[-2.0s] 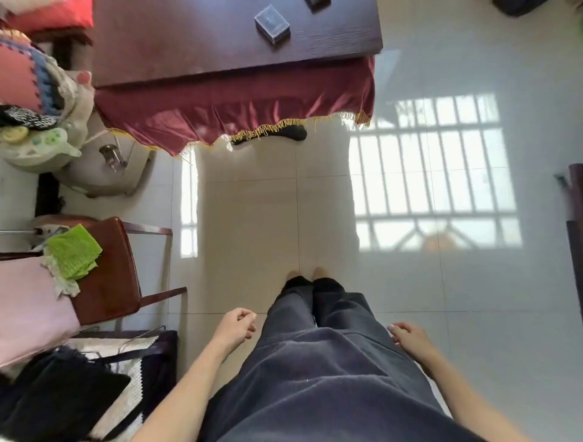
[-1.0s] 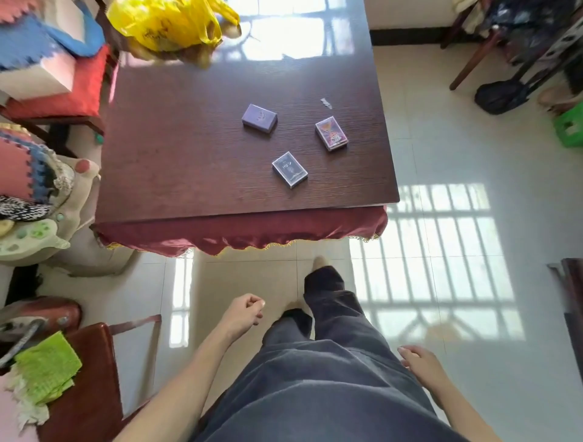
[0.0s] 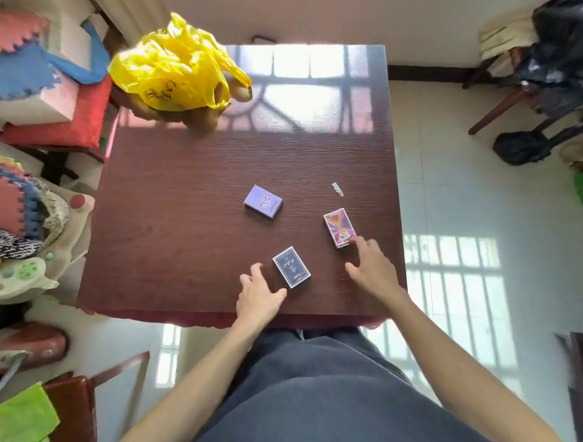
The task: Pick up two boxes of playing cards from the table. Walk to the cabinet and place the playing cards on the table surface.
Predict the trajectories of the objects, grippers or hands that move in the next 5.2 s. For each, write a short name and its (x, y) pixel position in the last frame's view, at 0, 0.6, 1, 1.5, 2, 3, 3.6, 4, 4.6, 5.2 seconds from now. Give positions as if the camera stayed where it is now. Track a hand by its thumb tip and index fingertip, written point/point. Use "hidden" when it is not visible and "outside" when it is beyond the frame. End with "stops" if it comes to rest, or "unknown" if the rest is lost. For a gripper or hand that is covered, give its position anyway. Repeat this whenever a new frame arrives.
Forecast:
dark blue playing card box: (291, 267) (291, 264) (285, 277) (298, 327) (373, 436) outside outside outside outside outside
colorful pink playing card box: (340, 228) (338, 231) (346, 259) (382, 386) outside outside outside outside outside outside
left hand: (285, 291)/(262, 269) (303, 281)/(299, 252) (300, 291)/(292, 268) (313, 321)/(312, 319) outside outside outside outside outside outside
right hand: (347, 266)/(350, 245) (346, 238)/(327, 223) (337, 262)/(346, 249) (401, 389)/(376, 382) outside outside outside outside outside outside

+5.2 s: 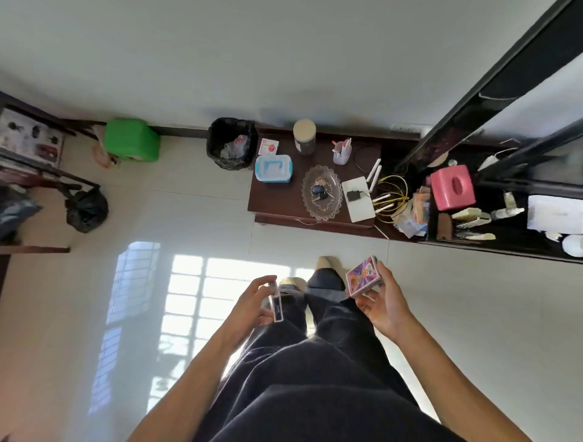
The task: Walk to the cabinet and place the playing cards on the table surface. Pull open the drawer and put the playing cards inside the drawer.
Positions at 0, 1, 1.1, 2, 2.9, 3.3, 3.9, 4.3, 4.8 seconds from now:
dark blue playing card box: (276, 302) (264, 206) stops
colorful pink playing card box: (363, 277) (285, 202) stops
dark wooden drawer: (310, 221) (310, 221) (310, 221) (310, 221) (310, 228) (307, 239) (305, 240) (304, 248) (303, 255)
left hand: (275, 292)/(280, 282) (271, 211)/(258, 206) (271, 208)/(257, 203) (284, 219)/(285, 225) (285, 217)/(287, 221) (281, 233)/(284, 238) (283, 236)/(280, 239) (280, 248)/(278, 251) (279, 259)/(276, 261)
right hand: (375, 265)/(363, 271) (287, 214)/(286, 204) (286, 213)/(284, 201) (311, 239)/(309, 241) (311, 231)/(309, 231) (314, 252)/(321, 249) (335, 242)/(337, 246) (333, 255)/(335, 259) (332, 265)/(334, 270)

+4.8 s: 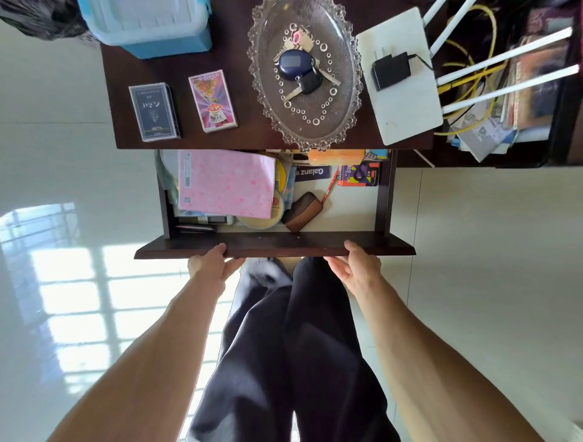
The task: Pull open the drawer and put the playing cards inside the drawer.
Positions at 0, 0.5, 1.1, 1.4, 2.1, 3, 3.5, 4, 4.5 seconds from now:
dark blue playing card box: (154, 112) (154, 112) (153, 102) (155, 104) (188, 151) (305, 224) (316, 224) (329, 224) (342, 221)
colorful pink playing card box: (212, 101) (212, 101) (209, 102) (211, 104) (269, 176) (357, 202) (355, 197) (363, 197) (363, 197)
left hand: (227, 247)/(222, 249) (206, 258)/(213, 266) (172, 138)/(154, 77) (176, 133)/(160, 81) (208, 174)/(161, 133) (308, 237)/(300, 216) (316, 238)/(309, 216) (319, 239)/(327, 223) (325, 225)/(339, 217)
right hand: (344, 244)/(346, 249) (341, 245)/(336, 266) (214, 131)/(186, 77) (220, 118)/(183, 79) (252, 202)/(273, 165) (341, 208)/(365, 199) (342, 203)/(368, 194) (349, 208)/(348, 213) (361, 224)/(363, 228)

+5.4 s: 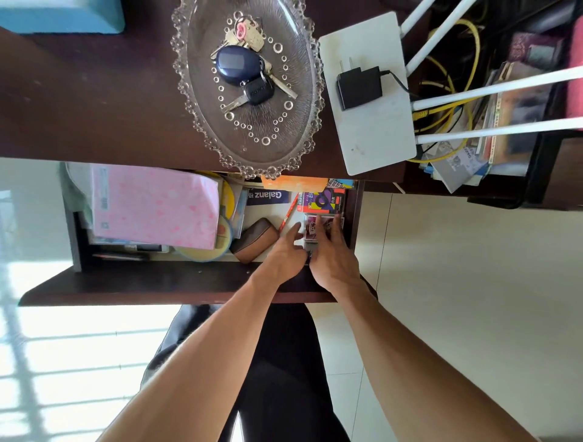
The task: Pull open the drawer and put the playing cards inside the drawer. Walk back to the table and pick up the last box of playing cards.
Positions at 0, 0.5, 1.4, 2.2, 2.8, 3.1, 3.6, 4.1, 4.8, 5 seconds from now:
dark blue playing card box: (314, 249) (315, 251) (330, 298) (330, 298) hidden hidden hidden hidden hidden hidden
colorful pink playing card box: (322, 228) (323, 229) (334, 264) (334, 264) hidden hidden hidden hidden hidden hidden
left hand: (302, 257)/(299, 228) (304, 255)/(304, 240) unknown
right hand: (308, 251)/(320, 215) (305, 255)/(313, 231) unknown

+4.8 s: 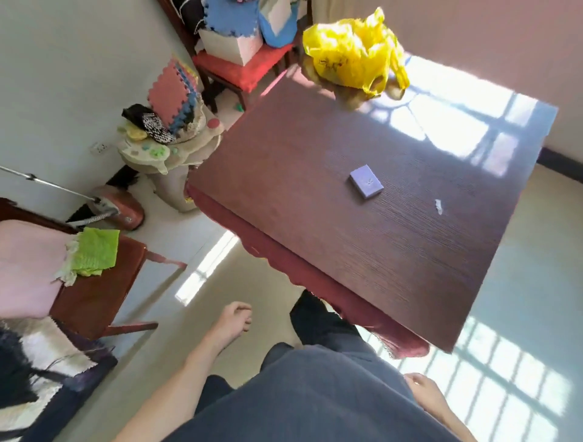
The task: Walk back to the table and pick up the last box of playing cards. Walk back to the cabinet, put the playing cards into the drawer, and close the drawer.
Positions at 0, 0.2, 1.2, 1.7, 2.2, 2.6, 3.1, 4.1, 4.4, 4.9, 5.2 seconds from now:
lavender playing card box: (366, 181) (366, 181) (362, 175) (364, 179) (372, 215) (374, 277) (323, 409) outside outside outside outside
left hand: (246, 313)/(251, 312) (254, 289)/(260, 288) (240, 238)/(244, 241) (235, 245)/(239, 247) (241, 256)/(245, 258) (237, 255)/(240, 257) (258, 270)/(258, 275) (389, 430)/(384, 429) outside outside outside
right hand: (406, 387)/(401, 391) (389, 349)/(386, 356) (356, 183)/(361, 161) (365, 185)/(361, 171) (364, 208)/(380, 192) (373, 266)/(393, 260) (323, 405)/(347, 420) outside outside outside outside

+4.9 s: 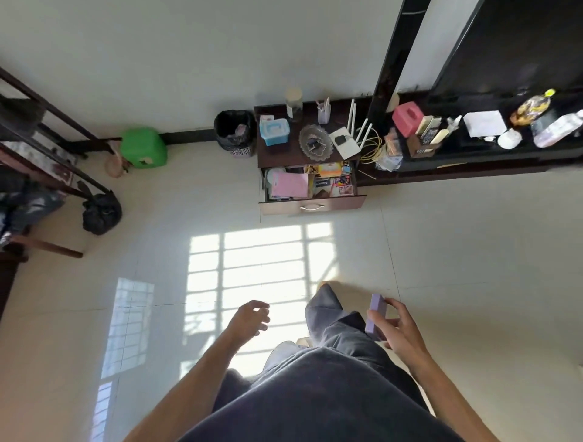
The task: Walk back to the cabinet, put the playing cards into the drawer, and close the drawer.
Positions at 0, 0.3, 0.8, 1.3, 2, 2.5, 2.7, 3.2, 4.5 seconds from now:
lavender playing card box: (375, 315) (363, 254) (337, 187) (342, 143) (352, 126) (341, 165) (338, 174) (340, 192) (340, 194)
left hand: (265, 315)/(268, 314) (237, 299)/(242, 300) (221, 236)/(224, 239) (247, 146)/(248, 151) (278, 158)/(281, 162) (295, 179)/(298, 183) (293, 189)/(294, 187) (287, 201)/(289, 201) (287, 204)/(290, 202)
right hand: (368, 314)/(379, 301) (355, 249)/(365, 243) (330, 183)/(340, 179) (336, 139)/(346, 139) (346, 124)/(354, 120) (337, 166)/(343, 163) (335, 180)/(339, 173) (344, 194)/(338, 187) (339, 195)/(338, 189)

